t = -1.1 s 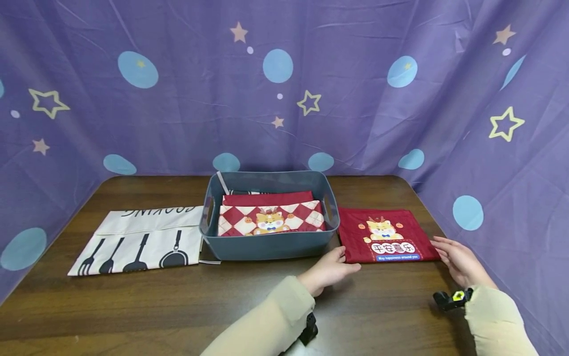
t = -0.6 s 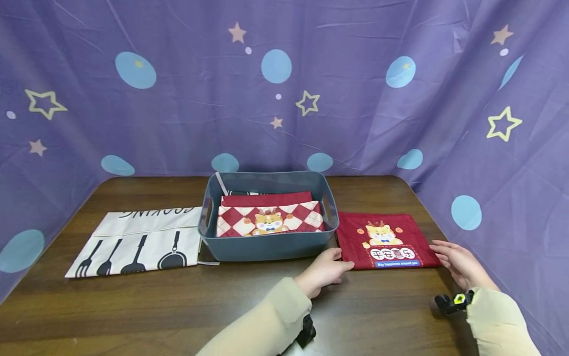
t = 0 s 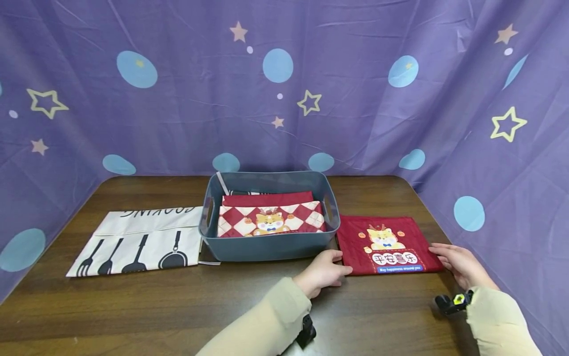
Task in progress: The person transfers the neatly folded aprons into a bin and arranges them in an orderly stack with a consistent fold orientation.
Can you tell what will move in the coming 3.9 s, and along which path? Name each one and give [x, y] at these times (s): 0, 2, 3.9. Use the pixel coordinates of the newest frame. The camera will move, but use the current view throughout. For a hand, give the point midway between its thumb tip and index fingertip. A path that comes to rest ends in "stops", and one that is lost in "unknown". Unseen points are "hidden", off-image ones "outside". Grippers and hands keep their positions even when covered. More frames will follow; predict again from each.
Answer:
folded red apron with cartoon dog print: [388, 245] [391, 262] [395, 272]
left hand: [342, 262] [337, 273] [337, 267]

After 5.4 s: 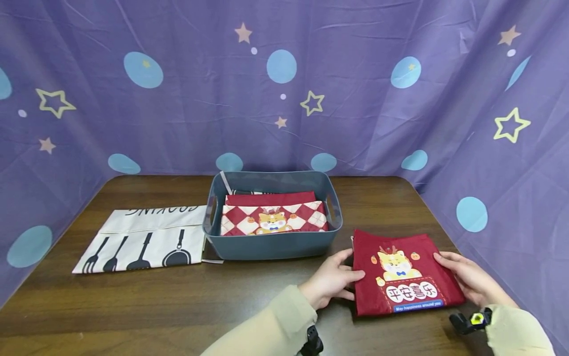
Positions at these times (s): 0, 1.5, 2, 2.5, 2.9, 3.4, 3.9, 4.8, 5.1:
folded red apron with cartoon dog print: [403, 273] [394, 254] [387, 251] [383, 247] [374, 244] [362, 239] [352, 235] [330, 232] [325, 232]
left hand: [354, 261] [343, 240] [334, 237] [332, 232] [321, 227] [307, 222] [294, 217] [272, 220] [268, 221]

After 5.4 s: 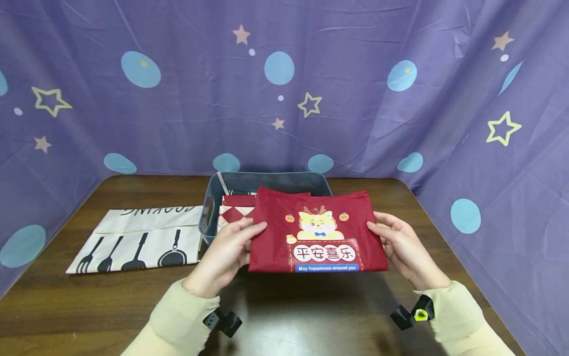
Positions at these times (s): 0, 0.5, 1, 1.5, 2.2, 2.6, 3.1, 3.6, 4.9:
folded red apron with cartoon dog print: [317, 232] [309, 232] [299, 234] [295, 237] [291, 236] [291, 235] [291, 231] [292, 225] [287, 210]
left hand: [261, 223] [251, 223] [240, 225] [236, 228] [234, 229] [232, 226] [232, 222] [233, 217] [232, 202]
right hand: [359, 220] [353, 219] [345, 222] [341, 224] [338, 222] [338, 219] [338, 216] [338, 209] [334, 194]

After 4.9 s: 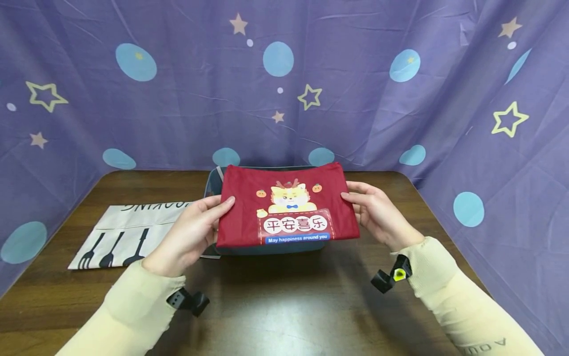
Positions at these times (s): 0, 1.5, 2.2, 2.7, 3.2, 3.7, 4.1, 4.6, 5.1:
folded red apron with cartoon dog print: [287, 206] [278, 194] [276, 193] [274, 193] [273, 195] [271, 200] [270, 200] [272, 199] [270, 213]
left hand: [231, 198] [224, 184] [220, 182] [222, 179] [225, 179] [226, 180] [222, 177] [210, 170] [202, 164]
right hand: [334, 189] [324, 177] [320, 178] [315, 176] [309, 177] [302, 182] [303, 181] [308, 172] [316, 171]

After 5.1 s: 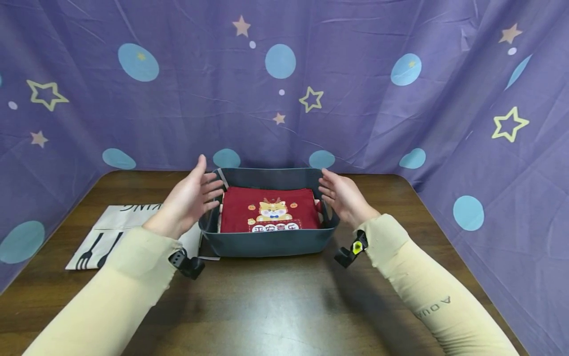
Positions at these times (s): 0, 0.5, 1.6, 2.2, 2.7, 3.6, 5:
left hand: [204, 165] [204, 166] [200, 173] [190, 190] [188, 200] [170, 221] [146, 233]
right hand: [317, 173] [315, 173] [304, 181] [295, 190] [286, 196] [266, 215] [227, 249]

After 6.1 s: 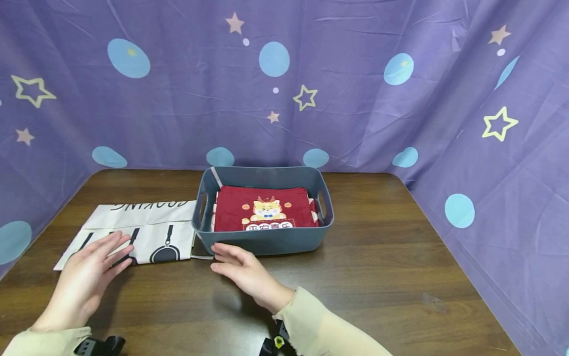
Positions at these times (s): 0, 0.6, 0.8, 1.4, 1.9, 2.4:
left hand: [114, 237] [107, 237] [102, 237] [90, 230] [66, 233] [58, 234]
right hand: [207, 254] [195, 260] [192, 261] [185, 261] [181, 260] [179, 259]

